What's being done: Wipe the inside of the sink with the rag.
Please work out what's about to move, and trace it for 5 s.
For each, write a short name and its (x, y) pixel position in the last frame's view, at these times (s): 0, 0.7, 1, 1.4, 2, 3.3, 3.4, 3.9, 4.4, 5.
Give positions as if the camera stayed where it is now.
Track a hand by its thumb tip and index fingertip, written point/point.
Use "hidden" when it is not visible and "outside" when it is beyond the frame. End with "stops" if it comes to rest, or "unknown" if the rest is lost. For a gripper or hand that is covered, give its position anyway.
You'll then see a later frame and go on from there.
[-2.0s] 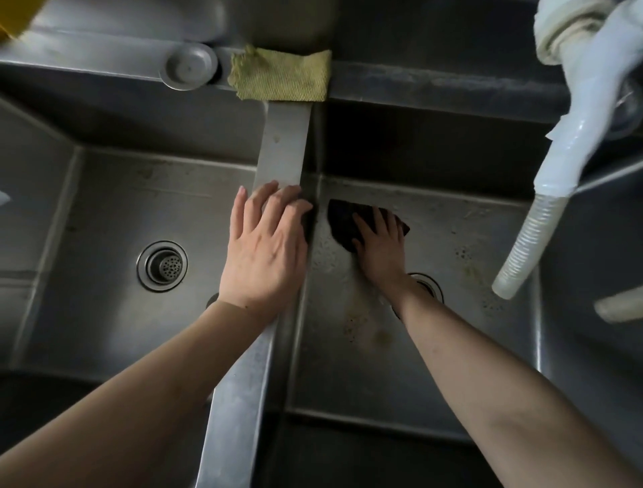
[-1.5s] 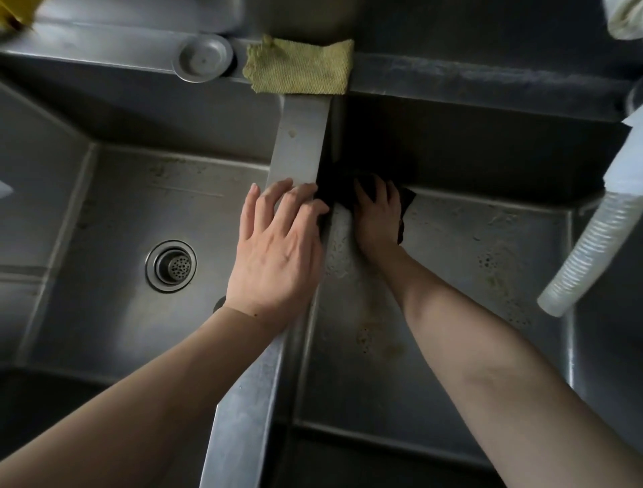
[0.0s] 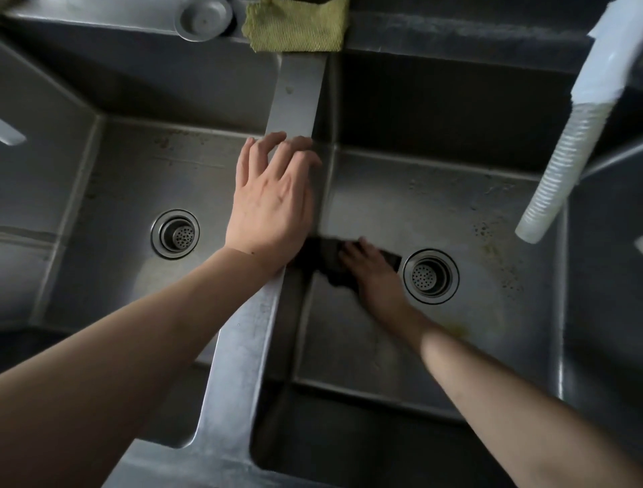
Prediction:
dark grey and yellow rag: (342, 262) (351, 341) (371, 364) (351, 312) (369, 352) (438, 321) (440, 319) (479, 306) (484, 305) (477, 229)
left hand: (299, 181)/(312, 165) (306, 185)/(314, 174) (311, 217)/(317, 205) (316, 250)/(320, 236) (351, 272)/(359, 261) (380, 305)/(386, 296) (381, 305)/(385, 297) (380, 304)/(390, 289) (371, 293)/(377, 268) (362, 288)/(370, 258)
right hand: (358, 274)/(343, 252) (348, 368)/(323, 364) (381, 390)/(360, 382) (370, 322)/(347, 314) (374, 357)/(359, 357) (448, 330)/(433, 310) (448, 325)/(436, 307) (499, 321)/(490, 298) (471, 312)/(476, 280) (467, 234)/(477, 205)

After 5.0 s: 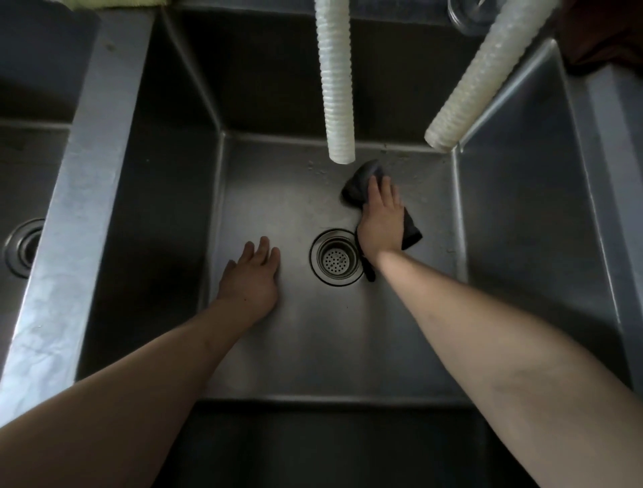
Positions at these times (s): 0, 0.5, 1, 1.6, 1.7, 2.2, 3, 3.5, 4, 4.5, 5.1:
dark grey and yellow rag: (378, 203) (367, 204) (359, 170) (314, 171) (354, 169) (311, 216) (394, 253) (418, 264) (412, 253) (404, 198) (432, 177)
left hand: (266, 279)/(274, 247) (254, 267)/(260, 240) (251, 273)/(257, 239) (249, 273)/(257, 239) (248, 273)/(257, 239) (249, 271)/(254, 242) (295, 290)/(300, 262) (401, 279)/(405, 257) (433, 280)/(424, 238) (426, 211)/(407, 173) (443, 178)/(436, 150)
right hand: (369, 210)/(374, 179) (378, 200)/(373, 172) (350, 168)/(362, 147) (320, 176)/(303, 153) (352, 174)/(352, 152) (310, 225)/(292, 211) (393, 261)/(389, 233) (541, 198)/(530, 182) (636, 166)/(622, 148) (636, 156)/(618, 153) (609, 162)/(609, 161)

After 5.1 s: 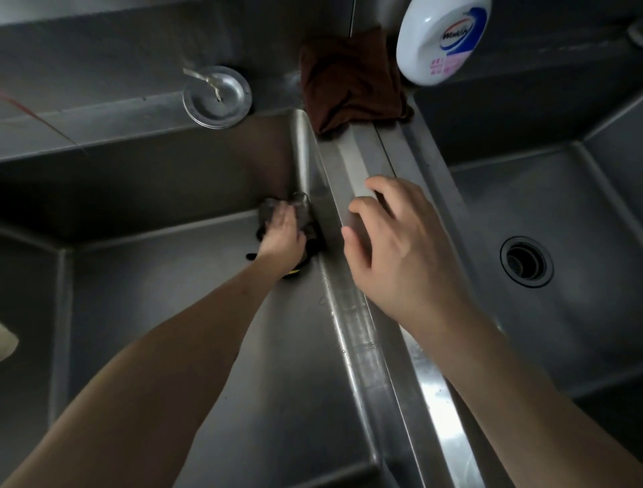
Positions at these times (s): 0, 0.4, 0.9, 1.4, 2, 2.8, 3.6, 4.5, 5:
dark grey and yellow rag: (289, 233) (291, 263) (292, 241) (322, 377) (308, 306) (303, 430) (264, 436) outside outside
left hand: (298, 232)/(287, 206) (299, 270)/(309, 236) (306, 241)/(300, 214) (337, 400)/(341, 358) (320, 304)/(312, 273) (296, 470)/(320, 435) (264, 476)/(284, 433) outside outside
right hand: (353, 225)/(363, 220) (358, 221)/(364, 218) (359, 220)/(364, 216) (364, 222)/(366, 217) (364, 218)/(366, 213) (371, 294)/(360, 282) (353, 307)/(350, 294) (320, 358)/(313, 345) (226, 461)/(210, 442)

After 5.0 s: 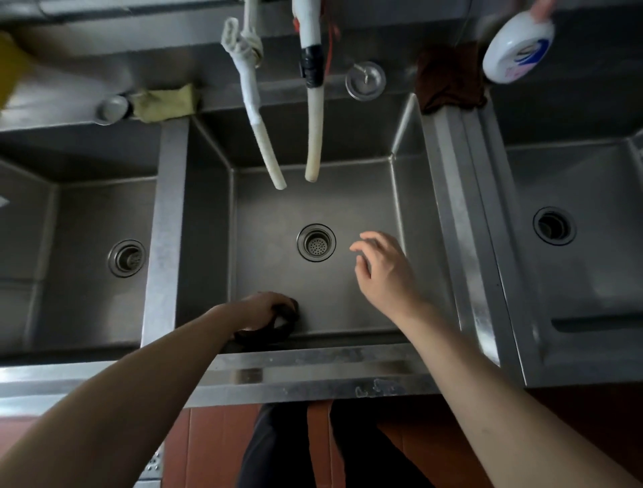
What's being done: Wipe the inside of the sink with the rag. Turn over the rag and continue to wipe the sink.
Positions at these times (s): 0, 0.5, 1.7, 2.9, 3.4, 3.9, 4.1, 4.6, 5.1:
dark grey and yellow rag: (273, 322) (267, 299) outside outside outside (49, 251) (53, 251) (80, 252) (75, 220)
left hand: (271, 308)/(293, 311) (249, 286)/(257, 272) outside outside outside outside outside outside outside
right hand: (365, 258)/(356, 250) (323, 266)/(312, 254) outside outside outside (53, 251)/(55, 236) (53, 247)/(69, 228) (78, 263)/(77, 246) (84, 216)/(79, 197)

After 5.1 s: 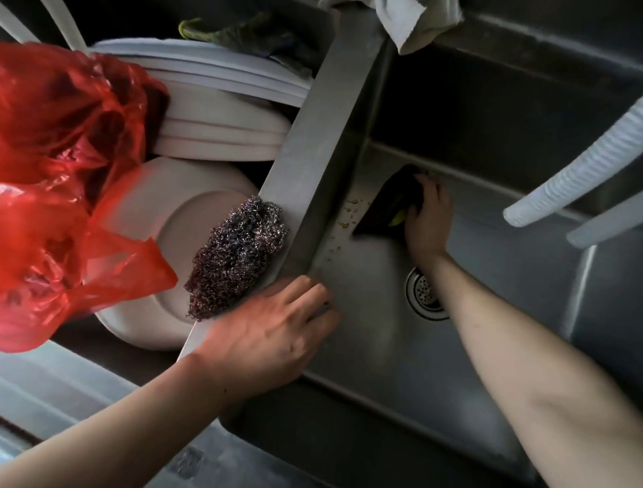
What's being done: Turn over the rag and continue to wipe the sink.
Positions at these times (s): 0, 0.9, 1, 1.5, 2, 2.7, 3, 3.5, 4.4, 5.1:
dark grey and yellow rag: (394, 206) (373, 192) (377, 178) (362, 208) (352, 231) (365, 273) (334, 283) (350, 360) (414, 390) (451, 276)
left hand: (323, 320)/(324, 319) (319, 315)/(318, 318) (318, 315)/(316, 321) (318, 308)/(316, 322) (315, 311)/(315, 316) (294, 365)/(297, 358) (288, 370)/(294, 356) (291, 384)/(294, 361) (345, 360)/(374, 357) (368, 315)/(388, 313)
right hand: (418, 211)/(420, 179) (371, 203)/(373, 179) (378, 182)/(381, 159) (363, 225)/(358, 203) (338, 245)/(343, 213) (368, 289)/(355, 261) (322, 307)/(315, 275) (346, 374)/(328, 364) (414, 404)/(387, 396) (460, 297)/(452, 268)

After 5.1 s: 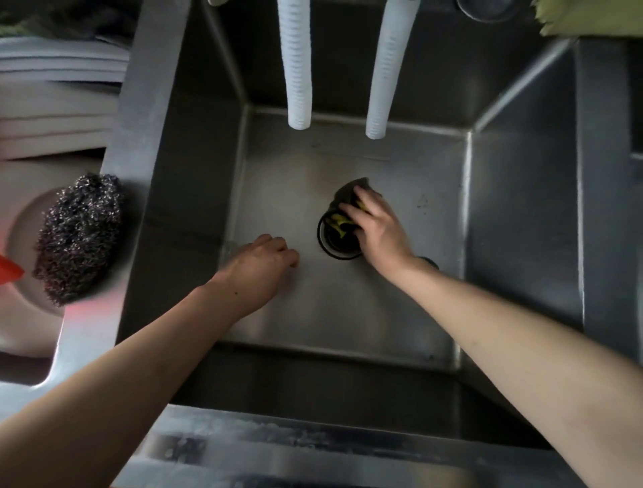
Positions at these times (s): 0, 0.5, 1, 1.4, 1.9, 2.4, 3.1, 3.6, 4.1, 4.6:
dark grey and yellow rag: (349, 213) (381, 214) (389, 216) (352, 173) (308, 140) (365, 153) (382, 151) (401, 152) (443, 163) (432, 218)
left hand: (271, 267)/(293, 261) (325, 245)/(341, 233) (407, 235)/(409, 201) (358, 189)/(359, 166) (316, 140)/(294, 117) (375, 154)/(362, 125) (389, 153)/(386, 127) (406, 152)/(403, 125) (464, 168)/(472, 137) (435, 235)/(456, 206)
right hand: (362, 230)/(347, 206) (389, 203)/(395, 181) (492, 166)/(486, 157) (514, 146)/(506, 143) (502, 145)/(497, 142) (515, 134)/(508, 133) (569, 133)/(555, 135) (576, 138)/(561, 138) stops

